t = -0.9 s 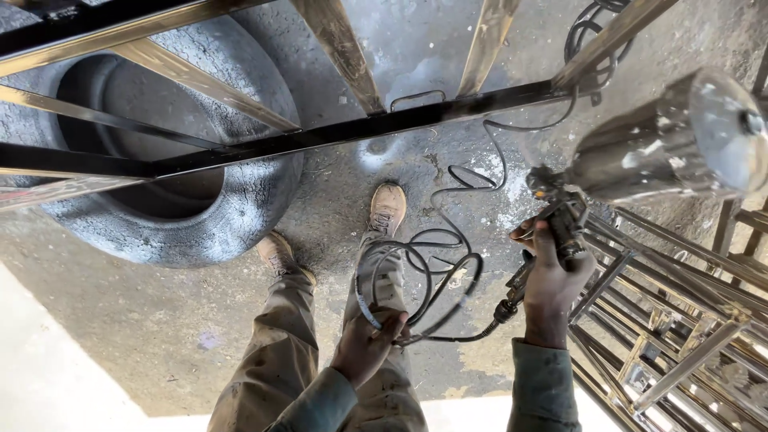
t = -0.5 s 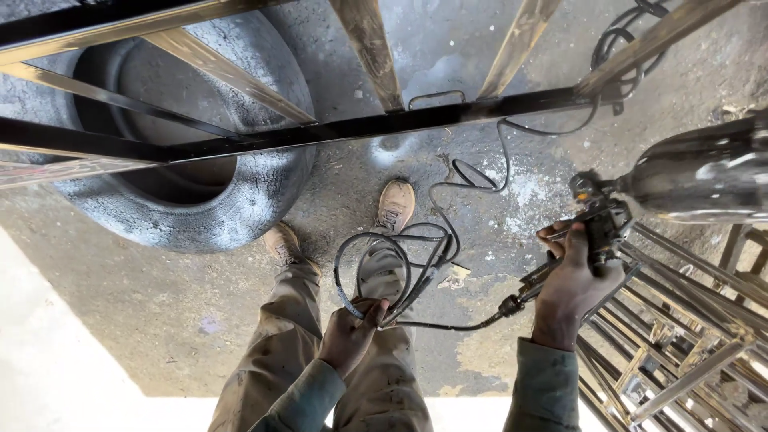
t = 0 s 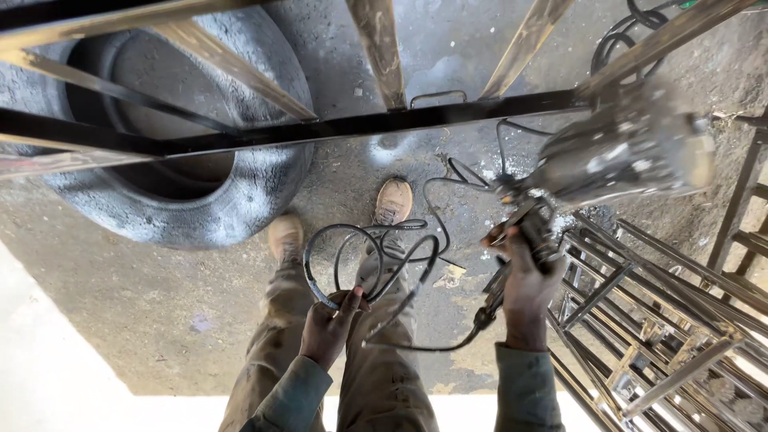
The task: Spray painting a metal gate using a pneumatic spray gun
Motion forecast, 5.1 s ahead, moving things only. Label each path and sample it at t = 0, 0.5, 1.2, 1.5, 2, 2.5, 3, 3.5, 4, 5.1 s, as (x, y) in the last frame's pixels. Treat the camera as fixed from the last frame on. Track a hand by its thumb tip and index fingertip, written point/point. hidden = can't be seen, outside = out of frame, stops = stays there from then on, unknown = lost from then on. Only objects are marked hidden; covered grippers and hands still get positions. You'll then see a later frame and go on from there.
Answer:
metal spray gun with paint cup: (574, 174) (542, 169) (487, 192) (486, 218) (410, 214) (403, 225) (275, 216) (263, 210) (396, 241) (708, 340)
black coiled air hose: (366, 266) (347, 275) (298, 295) (304, 297) (275, 308) (256, 314) (204, 307) (187, 301) (231, 293) (575, 307)
left hand: (358, 291)/(367, 315) (342, 298)/(331, 326) (285, 312)/(287, 333) (293, 312)/(301, 327) (260, 310)/(274, 323) (238, 328)/(258, 335) (182, 331)/(202, 337) (159, 325)/(183, 333) (218, 320)/(231, 319) (554, 295)/(546, 314)
right hand: (511, 231)/(515, 223) (480, 226)/(501, 228) (428, 241)/(442, 236) (431, 254)/(449, 254) (376, 267)/(377, 257) (357, 267)/(371, 267) (245, 263)/(251, 262) (230, 256)/(246, 252) (349, 260)/(351, 255) (674, 339)/(667, 339)

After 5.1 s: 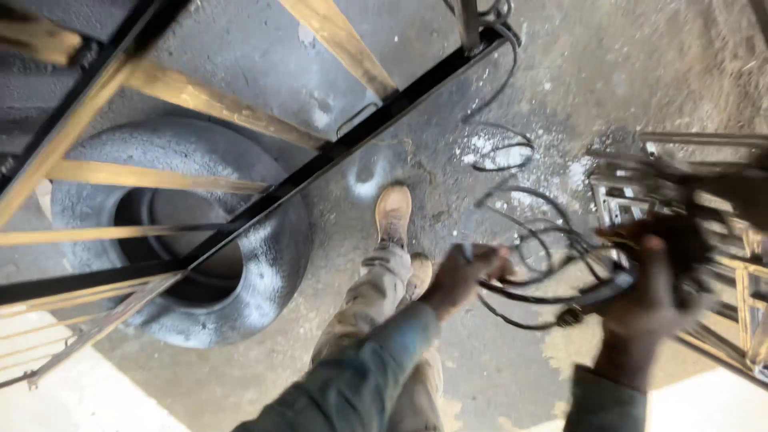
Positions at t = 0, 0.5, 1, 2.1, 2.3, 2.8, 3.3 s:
metal spray gun with paint cup: (690, 228) hidden hidden (619, 97) (628, 104) (536, 139) (610, 116)
black coiled air hose: (534, 258) (729, 220) outside (397, 286) (380, 288) (375, 298) (359, 287)
left hand: (502, 255)/(510, 278) outside outside (366, 306)/(380, 321) (351, 315)/(367, 327) (342, 318)/(357, 332) (332, 315)/(348, 328)

